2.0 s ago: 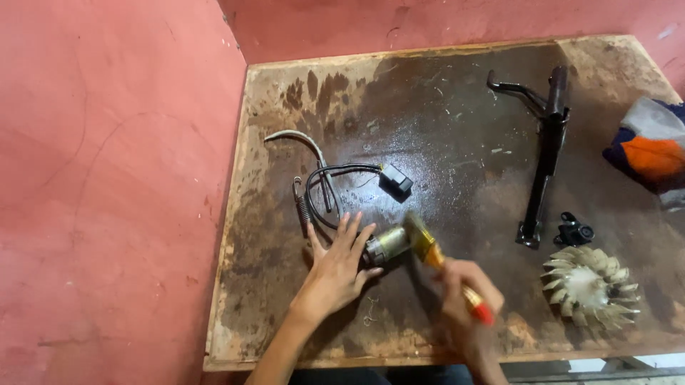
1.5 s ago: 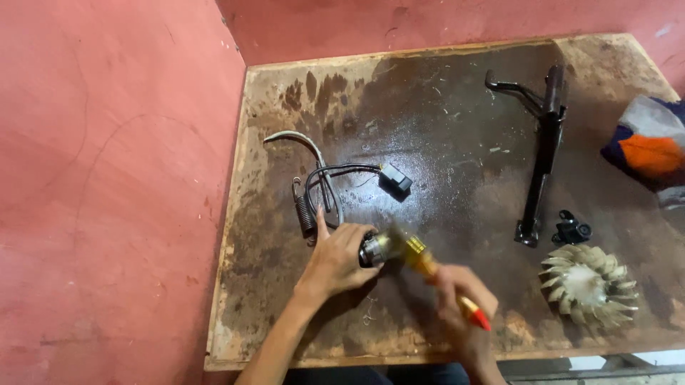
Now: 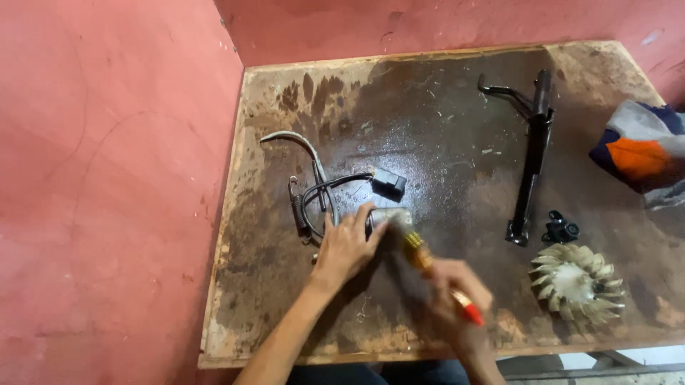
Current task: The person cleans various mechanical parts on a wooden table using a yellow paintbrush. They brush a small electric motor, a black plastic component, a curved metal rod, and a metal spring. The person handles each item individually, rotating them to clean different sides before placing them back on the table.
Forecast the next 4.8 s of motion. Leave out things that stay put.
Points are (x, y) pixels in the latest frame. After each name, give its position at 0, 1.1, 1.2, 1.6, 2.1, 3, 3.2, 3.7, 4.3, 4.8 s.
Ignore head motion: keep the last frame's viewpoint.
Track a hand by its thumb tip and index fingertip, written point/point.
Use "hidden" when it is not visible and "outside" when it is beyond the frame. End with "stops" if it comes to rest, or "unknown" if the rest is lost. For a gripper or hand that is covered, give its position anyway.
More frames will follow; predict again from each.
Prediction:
yellow paintbrush with red tip: (426, 265) (412, 254) (425, 249) (426, 251) (442, 244) (424, 263) (448, 247) (445, 256) (441, 248) (428, 268)
small silver electric motor: (385, 221) (394, 222) (385, 224) (385, 226) (383, 219) (386, 222) (390, 229) (390, 241) (394, 243) (396, 239)
left hand: (367, 227)/(385, 207) (364, 225)/(358, 214) (366, 228)/(359, 213) (370, 230)/(364, 215) (360, 214)/(352, 220) (364, 223)/(360, 210) (368, 231)/(367, 214) (371, 253)/(375, 226) (370, 258)/(369, 229) (369, 265)/(362, 231)
right hand: (437, 271)/(432, 271) (420, 258)/(415, 261) (435, 250)/(427, 254) (433, 250)/(429, 255) (450, 243)/(442, 247) (430, 270)/(429, 271) (457, 248)/(450, 248) (455, 251)/(446, 258) (447, 246)/(442, 249) (444, 265)/(432, 269)

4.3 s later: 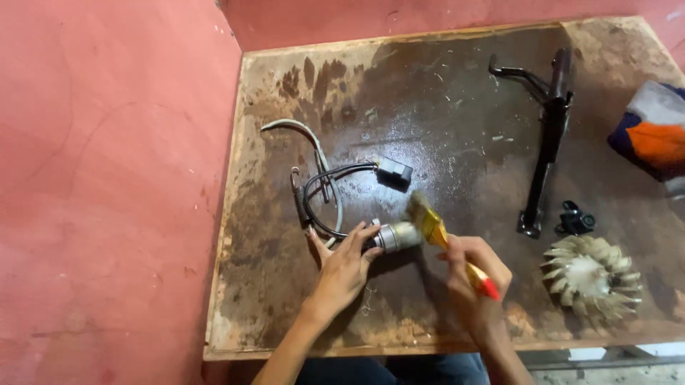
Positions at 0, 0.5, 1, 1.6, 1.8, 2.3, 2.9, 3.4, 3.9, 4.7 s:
yellow paintbrush with red tip: (446, 244) (432, 264) (467, 266) (454, 265) (458, 262) (427, 262) (434, 260) (426, 280) (435, 265) (470, 251)
small silver electric motor: (397, 237) (399, 233) (394, 237) (394, 237) (398, 251) (427, 269) (427, 283) stops
black plastic box with cable: (394, 173) (394, 173) (394, 173) (397, 164) (388, 168) (392, 194) (393, 199) (405, 215) (393, 206) (397, 214)
left hand: (372, 252)/(372, 222) (371, 259)/(365, 224) (343, 214)/(367, 192) (408, 183)/(395, 155) (382, 163)/(383, 153) (385, 184)/(397, 190) (375, 190)/(382, 182) (378, 248)/(389, 183) (384, 232)/(377, 191) (384, 231)/(378, 191)
right hand: (453, 241)/(447, 244) (449, 261)/(437, 265) (478, 269)/(471, 270) (468, 269)/(458, 270) (473, 264)/(462, 265) (437, 272)/(436, 269) (454, 275)/(451, 260) (431, 296)/(435, 286) (443, 280)/(441, 278) (485, 257)/(483, 254)

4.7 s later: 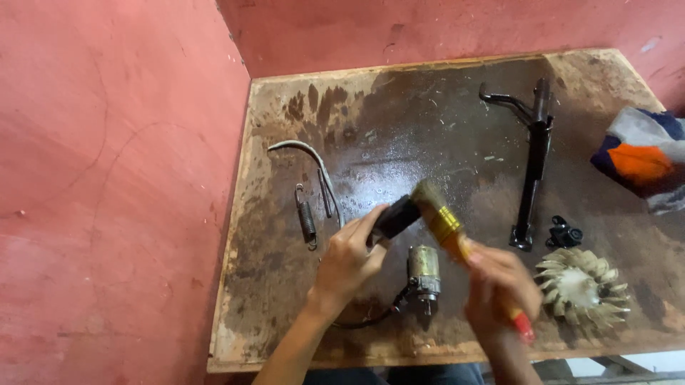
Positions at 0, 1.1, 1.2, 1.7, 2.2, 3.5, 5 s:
yellow paintbrush with red tip: (466, 253) (449, 269) (414, 295) (418, 281) (407, 308) (447, 328) (481, 300)
black plastic box with cable: (397, 217) (384, 210) (389, 211) (396, 187) (403, 162) (338, 136) (332, 141)
left hand: (385, 237)/(379, 199) (363, 204)/(359, 225) (364, 203)/(360, 225) (369, 203)/(383, 196) (378, 185)/(402, 154) (336, 186)/(336, 148) (332, 220)/(325, 156)
right hand: (479, 259)/(477, 256) (468, 303)/(467, 289) (417, 321)/(419, 307) (428, 303)/(429, 297) (432, 303)/(425, 298) (461, 325)/(459, 335) (489, 299)/(476, 306)

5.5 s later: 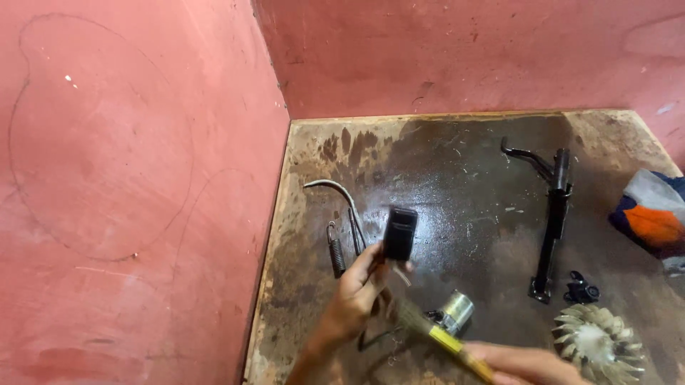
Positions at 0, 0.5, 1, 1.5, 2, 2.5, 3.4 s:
yellow paintbrush with red tip: (462, 353) (432, 329) (461, 302) (457, 303) (459, 301) (528, 291) (576, 371)
small silver electric motor: (454, 313) (454, 313) (454, 313) (454, 313) (454, 313) (454, 313) (456, 288)
black plastic box with cable: (400, 233) (403, 245) (402, 264) (398, 251) (398, 245) (402, 236) (435, 258)
left hand: (385, 270)/(396, 239) (380, 287)/(382, 248) (373, 289)/(384, 252) (375, 283)/(381, 250) (368, 266)/(381, 252) (395, 269)/(388, 239) (448, 312)/(442, 270)
right hand: (512, 356)/(499, 348) (463, 355)/(455, 325) (497, 330)/(492, 305) (497, 326)/(495, 314) (503, 332)/(505, 316) (544, 294)/(532, 297) (618, 384)/outside

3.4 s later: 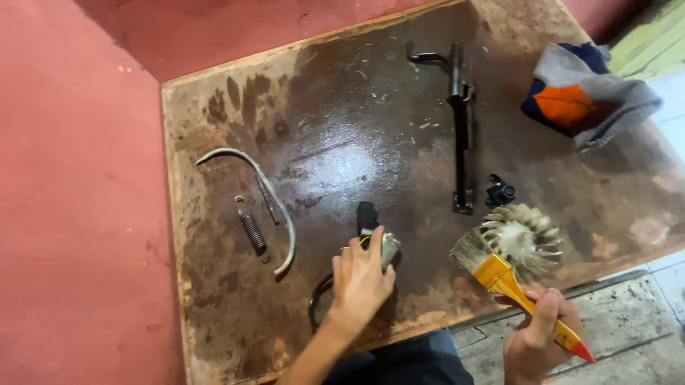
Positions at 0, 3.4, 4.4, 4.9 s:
yellow paintbrush with red tip: (516, 293) (419, 275) (336, 329) (400, 238)
small silver electric motor: (385, 249) (531, 159) stops
black plastic box with cable: (367, 217) hidden (469, 157) (469, 157)
curved gray rod: (277, 198) (275, 179) (316, 240) (327, 245)
left hand: (390, 268)/(377, 227) (282, 197)/(289, 192) (308, 289)/(301, 265) (315, 291)/(326, 278)
right hand: (553, 297)/(537, 300) (455, 272)/(443, 281) (354, 353)/(351, 330) (414, 271)/(394, 256)

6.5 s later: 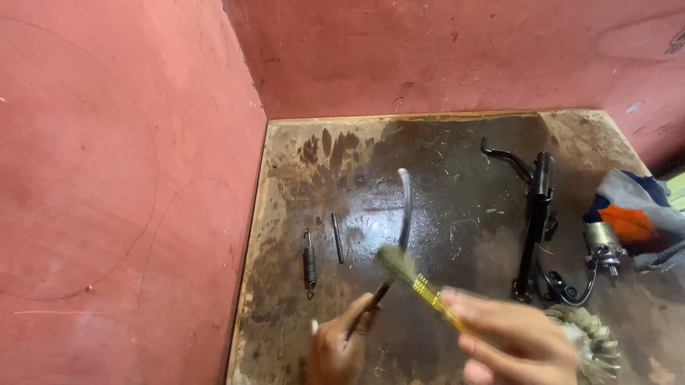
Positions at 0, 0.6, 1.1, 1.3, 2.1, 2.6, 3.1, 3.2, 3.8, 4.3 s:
yellow paintbrush with red tip: (449, 313) (459, 338) (484, 296) (497, 275) (478, 276) (468, 307) (443, 333) (484, 294) (489, 280) (440, 341)
curved gray rod: (387, 284) (376, 303) (382, 303) (381, 291) (398, 260) (434, 235) (409, 242) (420, 256) (408, 259) (388, 245)
left hand: (360, 322)/(373, 301) (345, 320)/(352, 294) (320, 325)/(344, 293) (328, 312)/(343, 284) (366, 302)/(385, 277) (379, 296)/(386, 285) (390, 314)/(396, 286) (388, 304)/(399, 285) (385, 311)/(395, 290) (383, 321)/(393, 304)
right hand: (487, 320)/(499, 284) (491, 352)/(494, 326) (507, 337)/(505, 308) (491, 332)/(492, 309) (484, 339)/(479, 300) (471, 355)/(467, 316) (483, 360)/(483, 324) (486, 349)/(484, 315) (483, 343)/(479, 309) (473, 373)/(465, 335)

